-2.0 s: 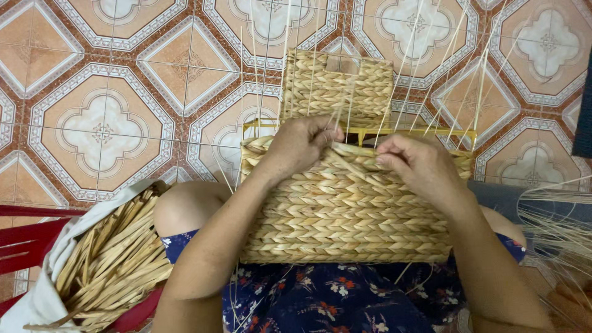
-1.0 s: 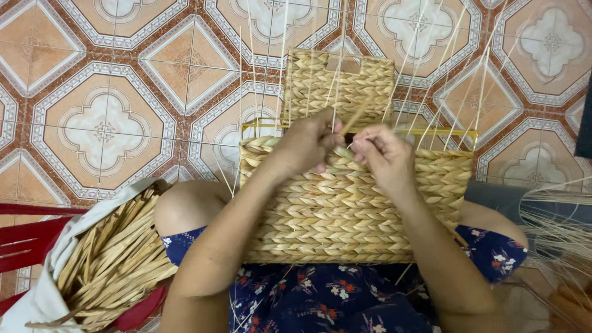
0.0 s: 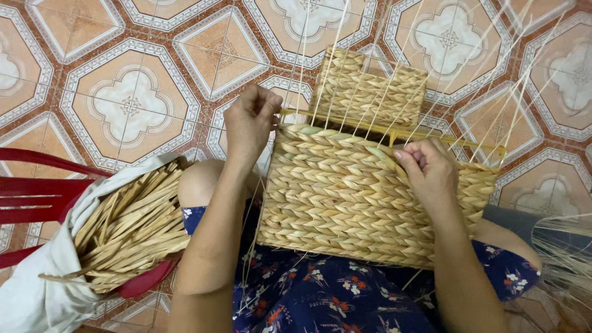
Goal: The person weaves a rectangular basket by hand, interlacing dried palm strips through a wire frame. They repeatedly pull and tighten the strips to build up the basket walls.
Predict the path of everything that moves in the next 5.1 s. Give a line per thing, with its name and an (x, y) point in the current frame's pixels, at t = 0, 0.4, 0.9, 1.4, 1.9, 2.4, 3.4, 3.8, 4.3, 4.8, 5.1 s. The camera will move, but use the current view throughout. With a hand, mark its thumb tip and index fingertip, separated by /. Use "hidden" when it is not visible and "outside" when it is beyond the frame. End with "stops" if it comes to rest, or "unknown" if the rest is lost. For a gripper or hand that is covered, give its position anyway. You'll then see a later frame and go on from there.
woven basket on yellow wire frame: (365, 194) (365, 196) (366, 189) (366, 188) (372, 193) (373, 194) (375, 192) stops
long dried palm strip: hidden hidden hidden hidden (249, 195) (517, 233) (477, 182) (427, 161) (485, 209) stops
shorter dried palm strip: (400, 168) (396, 172) (395, 172) (419, 191) (419, 191) (419, 191) (420, 162) (421, 149) (440, 85) (387, 116) (369, 125)
left hand: (277, 104)/(272, 109) (277, 117)/(262, 110) (227, 144)/(221, 129) (137, 184)/(128, 184) (330, 182)/(335, 153) (374, 145)/(371, 139) (378, 150)/(373, 143) (389, 142)/(388, 133) (390, 155)/(384, 148) (386, 145)/(387, 141) (395, 149)/(396, 136)
right hand: (397, 153)/(406, 154) (399, 153)/(409, 152) (409, 153)/(412, 153) (433, 161)/(433, 155) (372, 194)/(371, 176) (531, 201)/(527, 197) (383, 145)/(390, 142) (420, 171)/(426, 166) (397, 154)/(397, 141) (402, 141)/(410, 136) (408, 142)/(419, 137)

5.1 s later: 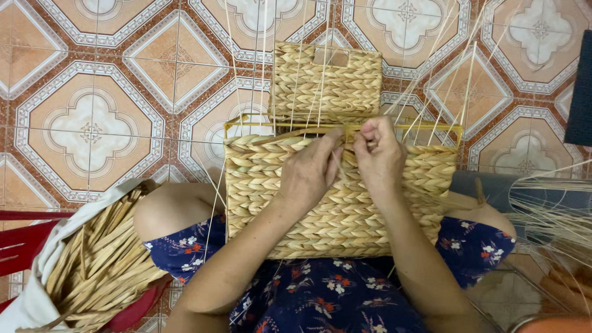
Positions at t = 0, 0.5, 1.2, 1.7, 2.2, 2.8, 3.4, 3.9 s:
long dried palm strip: (430, 194) (435, 200) (369, 139) (395, 137) (410, 131) (437, 134) (448, 87) (437, 75)
shorter dried palm strip: (296, 134) (349, 144) (378, 172) (378, 172) (378, 172) (378, 172) (459, 166) hidden
left hand: (340, 147)/(338, 133) (338, 139)/(329, 138) (325, 134)/(321, 132) (260, 132)/(251, 125) (236, 132)/(229, 122) (268, 135)/(272, 121) (341, 153)/(350, 140) (346, 146)/(343, 140)
right hand: (359, 134)/(366, 128) (364, 139)/(366, 130) (379, 149)/(379, 146) (413, 145)/(414, 143) (424, 141)/(430, 141) (465, 160)/(491, 153) (366, 149)/(367, 145) (372, 137)/(372, 120)

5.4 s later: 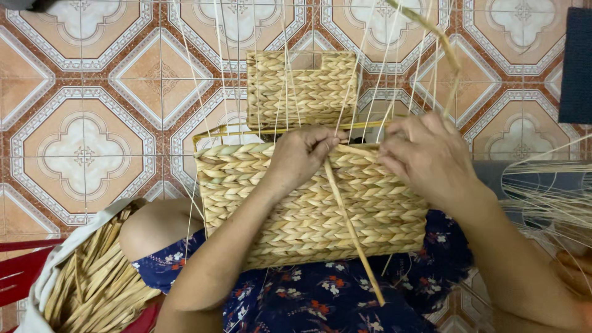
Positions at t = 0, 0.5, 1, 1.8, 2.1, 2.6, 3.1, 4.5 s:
long dried palm strip: (451, 60) (388, 140) (399, 139) (358, 161) (373, 161) (384, 145) (418, 89) (382, 150)
shorter dried palm strip: (353, 231) (358, 228) (352, 226) (367, 165) (372, 144) (382, 147) (392, 150) (417, 112)
left hand: (337, 141)/(343, 136) (329, 134)/(331, 130) (336, 134)/(342, 133) (338, 136)/(339, 133) (337, 135)/(340, 133) (347, 147)/(350, 135) (346, 144)/(345, 140) (365, 134)/(362, 135)
right hand: (385, 160)/(388, 148) (431, 179)/(433, 144) (350, 202)/(340, 200) (361, 144)/(358, 138) (385, 149)/(390, 144) (395, 153)/(394, 144) (378, 114)/(371, 109) (392, 134)/(384, 118)

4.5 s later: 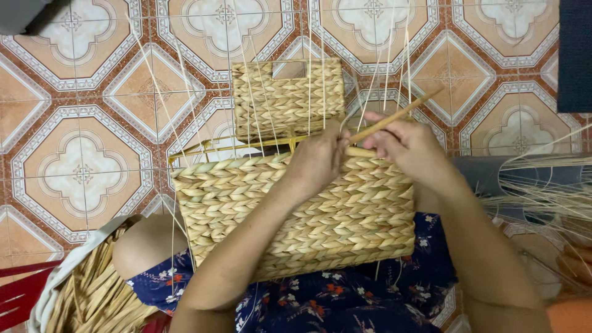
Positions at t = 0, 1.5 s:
long dried palm strip: (368, 154) (380, 150)
shorter dried palm strip: (393, 117) (377, 143)
left hand: (347, 140)/(345, 142) (354, 148)/(354, 132)
right hand: (376, 138)/(367, 122) (395, 158)/(393, 146)

